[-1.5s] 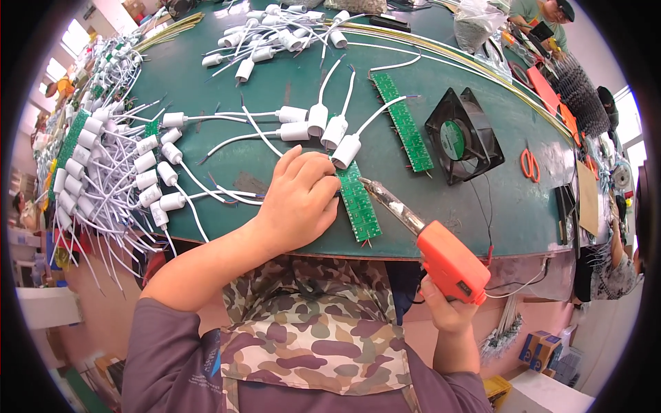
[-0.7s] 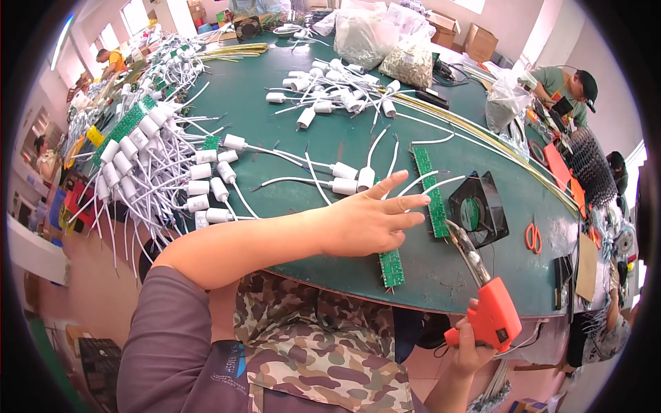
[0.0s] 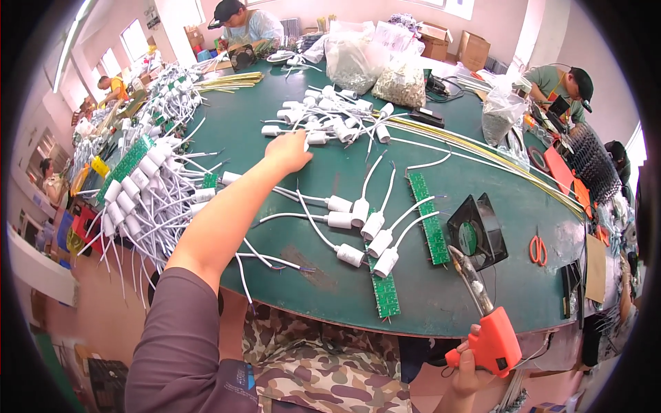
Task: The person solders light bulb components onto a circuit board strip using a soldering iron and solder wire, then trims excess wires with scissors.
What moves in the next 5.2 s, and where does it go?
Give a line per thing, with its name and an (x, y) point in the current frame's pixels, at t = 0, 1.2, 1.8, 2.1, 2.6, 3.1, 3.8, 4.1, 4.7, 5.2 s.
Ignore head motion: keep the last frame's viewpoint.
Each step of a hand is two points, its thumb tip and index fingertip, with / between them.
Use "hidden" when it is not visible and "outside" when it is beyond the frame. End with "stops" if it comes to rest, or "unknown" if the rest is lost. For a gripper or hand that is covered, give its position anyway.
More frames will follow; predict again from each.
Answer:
orange soldering gun: (494, 332) (482, 345) (449, 345) (442, 345) (433, 341) (431, 340) (448, 345) (446, 344) stops
white lamp socket with cable: (305, 147) (345, 284) (355, 274) hidden hidden hidden hidden hidden hidden hidden
left hand: (308, 154)/(301, 140) (347, 293)/(357, 280) (361, 282)/(363, 280) (364, 283)/(364, 280) (362, 285)/(363, 282) stops
right hand: (465, 356)/(481, 336) (452, 369)/(471, 342) (424, 369)/(429, 361) (419, 369)/(424, 356) (413, 366)/(427, 344) (414, 365)/(432, 341) (424, 368)/(430, 354) (423, 369)/(430, 353) (421, 367)/(438, 344) (420, 368)/(436, 346)

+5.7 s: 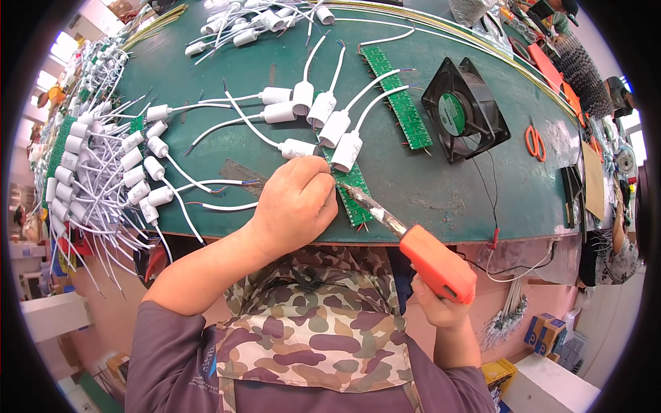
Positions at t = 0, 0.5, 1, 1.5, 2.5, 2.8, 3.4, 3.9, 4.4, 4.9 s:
orange soldering gun: (428, 255) (427, 254) (464, 252) (470, 253) (520, 250) (533, 254) (535, 258) (531, 250) (529, 240) (525, 239)
white lamp socket with cable: hidden hidden hidden hidden hidden hidden (354, 165) (329, 158) stops
left hand: (325, 191)/(324, 187) (326, 191)/(326, 187) (329, 193)/(329, 187) (326, 198)/(331, 183) (375, 179)/(374, 174) (408, 178)/(407, 170) (367, 120)/(368, 96) (317, 117)/(321, 93) (356, 194)/(368, 163) (234, 34)/(228, 37)
right hand: (411, 285)/(430, 253) (412, 287)/(432, 249) (439, 284)/(445, 265) (443, 282)/(448, 268) (489, 271)/(505, 250) (500, 276)/(519, 250) (502, 278)/(523, 255) (497, 272)/(515, 248) (499, 266)/(521, 236) (493, 256)/(518, 229)

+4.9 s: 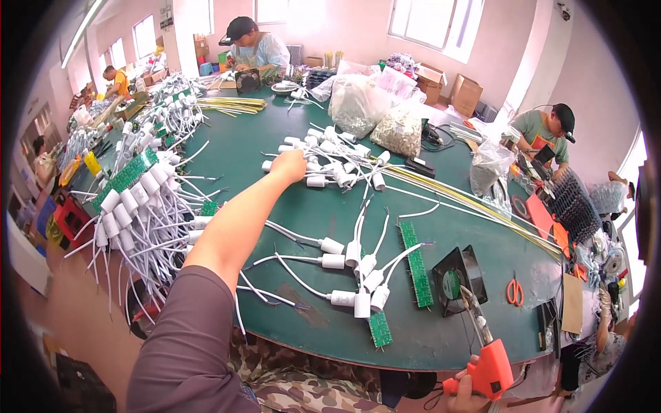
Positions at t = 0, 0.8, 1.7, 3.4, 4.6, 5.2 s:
orange soldering gun: (491, 361) (482, 365) (451, 378) (424, 376) (432, 378) (431, 378)
white lamp socket with cable: hidden (300, 204) hidden hidden hidden (360, 327)
left hand: (306, 161)/(299, 160) (299, 214)/(300, 194) (354, 324)/(357, 319) (359, 325)/(364, 321) (359, 328)/(366, 323) (351, 337)/(364, 325)
right hand: (465, 374)/(486, 355) (455, 384)/(475, 365) (426, 396)/(438, 381) (408, 399)/(418, 380) (412, 402)/(421, 384) (411, 401)/(423, 381)

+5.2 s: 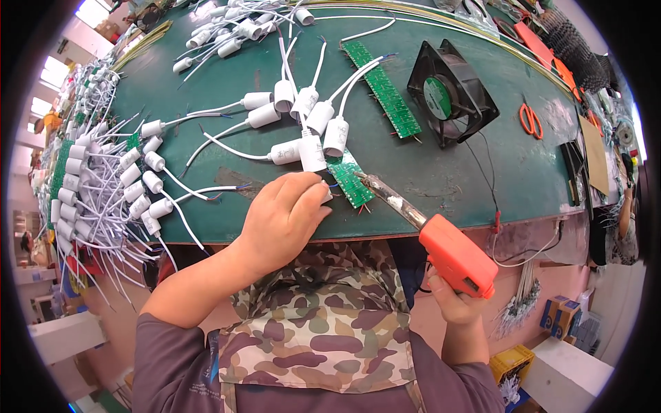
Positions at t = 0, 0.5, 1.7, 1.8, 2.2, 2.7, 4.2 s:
orange soldering gun: (448, 247) (448, 249) (433, 249) (433, 250) (435, 248) (457, 247) (511, 248)
left hand: (322, 210)/(326, 189) (330, 201)/(336, 190) (326, 192)/(324, 189) (327, 192)/(324, 190) (327, 192)/(324, 190) (326, 193)/(325, 189) (337, 167)/(335, 163)
right hand: (428, 283)/(438, 253) (429, 284)/(438, 255) (421, 283)/(432, 248) (421, 282)/(432, 248) (425, 283)/(432, 252) (436, 283)/(441, 261) (481, 275)/(494, 253)

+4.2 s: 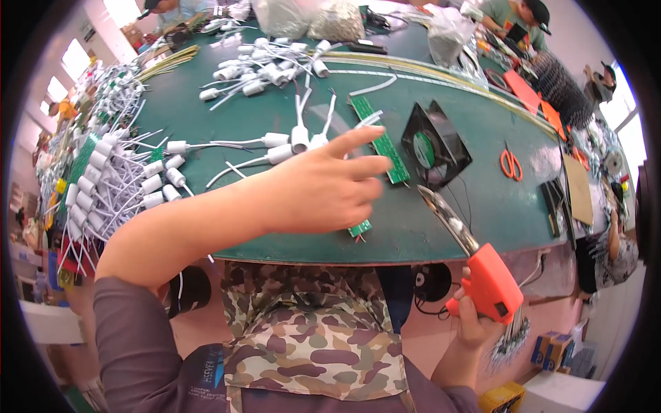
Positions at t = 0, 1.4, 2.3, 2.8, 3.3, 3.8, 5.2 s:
orange soldering gun: (487, 274) (491, 258) (483, 260) (462, 278) (454, 289) (442, 294) (424, 287)
white lamp socket with cable: (253, 88) (204, 75) (245, 103) (279, 157) (323, 226) (327, 223) (330, 224)
left hand: (342, 202)/(341, 199) (190, 86)/(189, 91) (246, 123)/(252, 107) (315, 216)/(319, 203) (330, 239)/(334, 232) (337, 235)/(341, 228) (333, 240)/(338, 230)
right hand: (461, 298)/(472, 278) (468, 285)/(481, 260) (459, 291)/(469, 266) (436, 306)/(443, 290) (427, 320)/(441, 291) (419, 322)/(423, 310) (408, 317)/(420, 287)

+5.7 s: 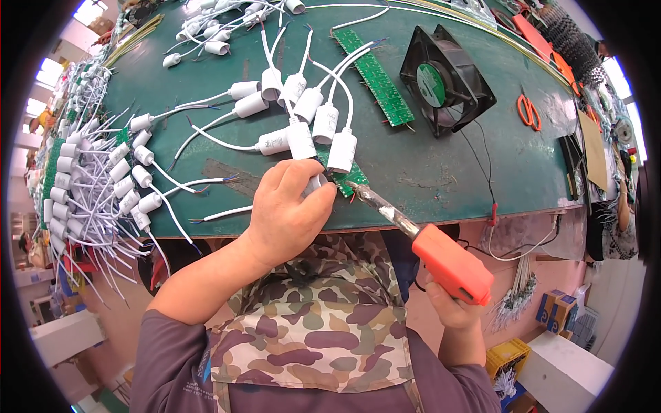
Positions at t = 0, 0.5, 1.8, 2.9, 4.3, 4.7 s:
orange soldering gun: (443, 255) (440, 253) (431, 256) (461, 253) (534, 260) (536, 254)
green circuit board strip: (325, 159) (325, 159) (325, 159) (325, 159) (368, 100) hidden
white lamp socket with cable: (342, 152) (342, 152) (342, 152) (342, 152) (341, 69) hidden
white lamp socket with cable: (314, 183) (314, 184) (316, 188) (315, 188) (334, 133) (80, 179)
right hand: (421, 291)/(438, 259) (418, 291)/(439, 255) (414, 287)/(431, 256) (436, 285)/(449, 259) (508, 271)/(536, 237) (513, 269)/(544, 235)

